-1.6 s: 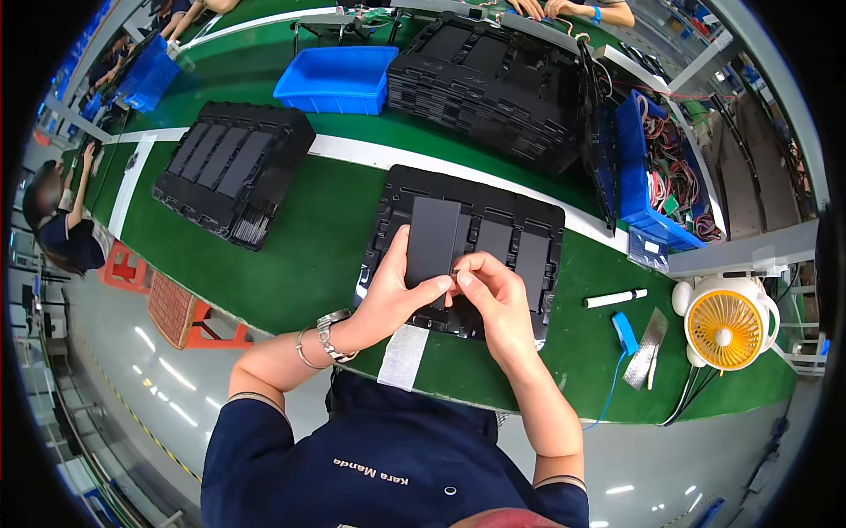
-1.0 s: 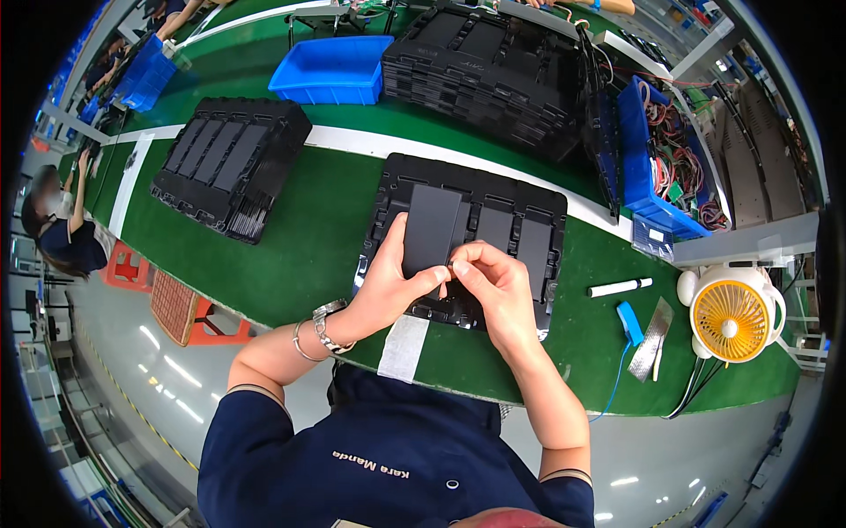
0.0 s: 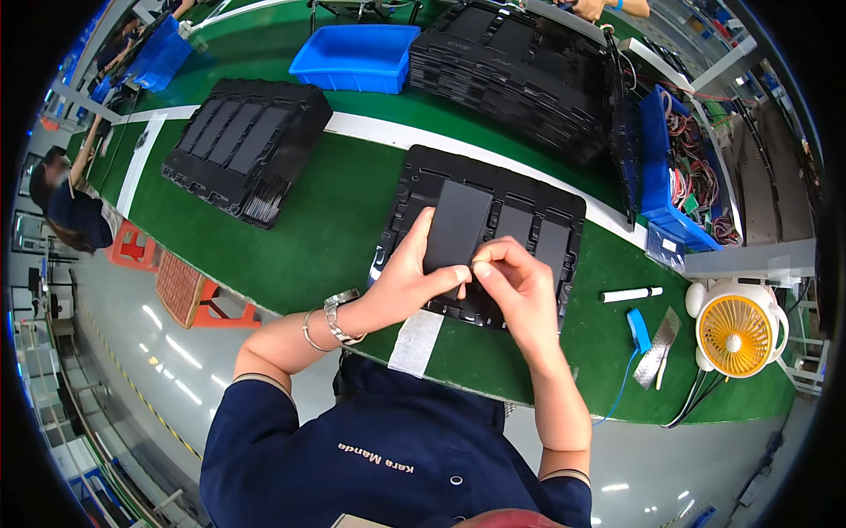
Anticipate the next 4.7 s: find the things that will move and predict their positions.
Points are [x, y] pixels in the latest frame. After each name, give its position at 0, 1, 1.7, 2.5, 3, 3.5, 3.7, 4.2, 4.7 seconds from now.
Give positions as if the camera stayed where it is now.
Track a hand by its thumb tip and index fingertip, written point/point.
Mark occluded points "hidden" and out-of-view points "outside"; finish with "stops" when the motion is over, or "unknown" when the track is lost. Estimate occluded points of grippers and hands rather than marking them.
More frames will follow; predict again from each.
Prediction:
flat black rectangular battery: [456, 231] [440, 218] [422, 222] stops
flat black rectangular battery: [483, 219] [483, 219] [477, 234] [449, 224] [446, 225] [445, 228] [464, 249] [462, 258] [459, 228]
left hand: [467, 267]/[463, 219] [415, 218]/[438, 210] [405, 234]/[406, 186] [461, 263]/[461, 224] [458, 264]/[456, 227] [456, 262]/[452, 222] [454, 245]/[477, 262] [458, 266]/[476, 286] [451, 261]/[444, 196]
right hand: [479, 268]/[477, 261] [502, 219]/[502, 203] [501, 215]/[515, 204] [476, 252]/[471, 259] [468, 258]/[464, 262] [467, 260]/[463, 261] [496, 233]/[493, 226] [505, 236]/[502, 237] [520, 238]/[533, 213]

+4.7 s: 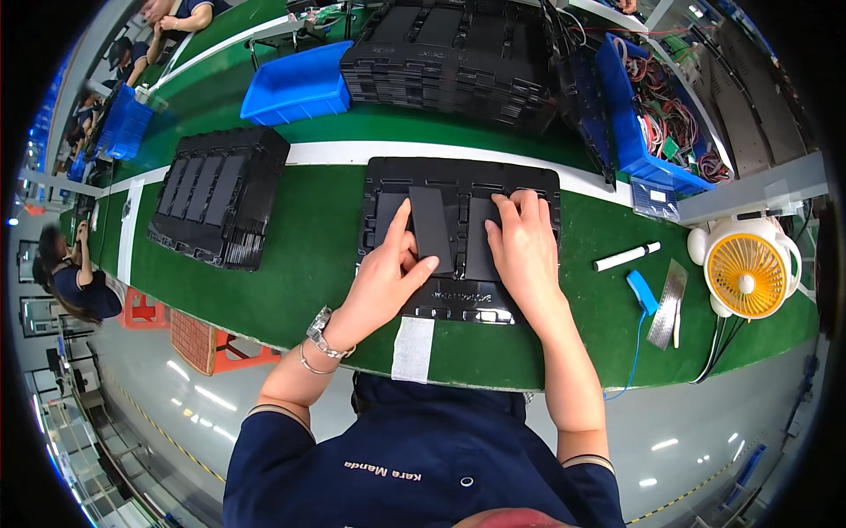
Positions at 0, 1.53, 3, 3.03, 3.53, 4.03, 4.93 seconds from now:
flat black rectangular battery: [430, 230] [446, 224] stops
flat black rectangular battery: [481, 238] [465, 287] [462, 277] stops
left hand: [430, 264]/[410, 202] [460, 316]/[469, 296] [458, 312]/[464, 289] stops
right hand: [497, 225]/[504, 198] [467, 253]/[462, 238] stops

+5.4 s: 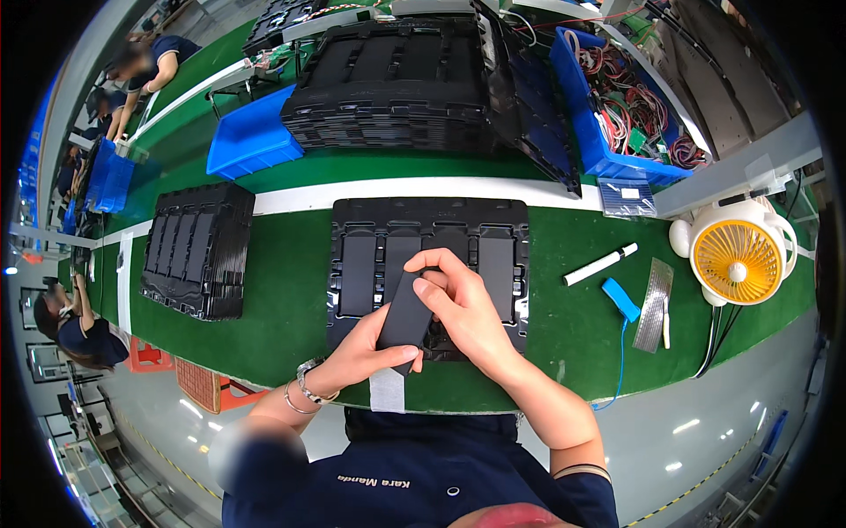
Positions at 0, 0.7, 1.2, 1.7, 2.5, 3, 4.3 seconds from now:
flat black rectangular battery: [406, 319] [404, 321] [398, 312] [364, 294] stops
left hand: [417, 352]/[422, 323] [415, 350]/[420, 325] [407, 338]/[411, 310] [378, 318]/[378, 287] stops
right hand: [419, 286]/[411, 273] [418, 284]/[412, 270] [415, 280]/[405, 265] [389, 313]/[391, 320] [385, 326]/[391, 327] stops

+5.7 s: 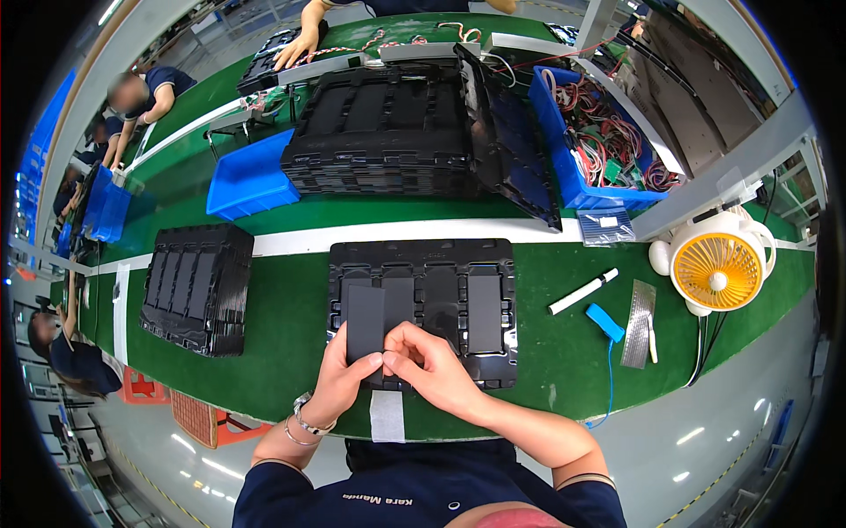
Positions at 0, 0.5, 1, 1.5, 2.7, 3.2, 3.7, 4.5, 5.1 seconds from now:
right hand: [385, 357]/[390, 358] [386, 356]/[390, 356] [396, 338]/[392, 336] [394, 343]/[392, 347] [395, 348]/[393, 352] stops

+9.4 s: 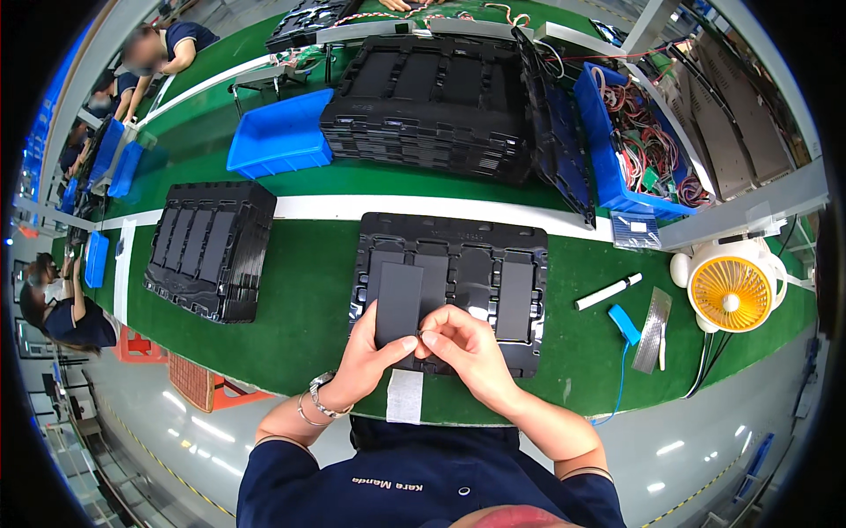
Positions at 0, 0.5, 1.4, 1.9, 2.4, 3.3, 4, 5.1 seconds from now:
flat black rectangular battery: [398, 309] [397, 308] [400, 308] [400, 308] [399, 307] [404, 296] [424, 334] [483, 285]
left hand: [413, 338]/[411, 307] [412, 337]/[410, 307] [412, 337]/[410, 309] [411, 338]/[410, 308] [412, 337]/[412, 307] [420, 326]/[414, 289] [418, 323]/[448, 347] [416, 324]/[414, 331]

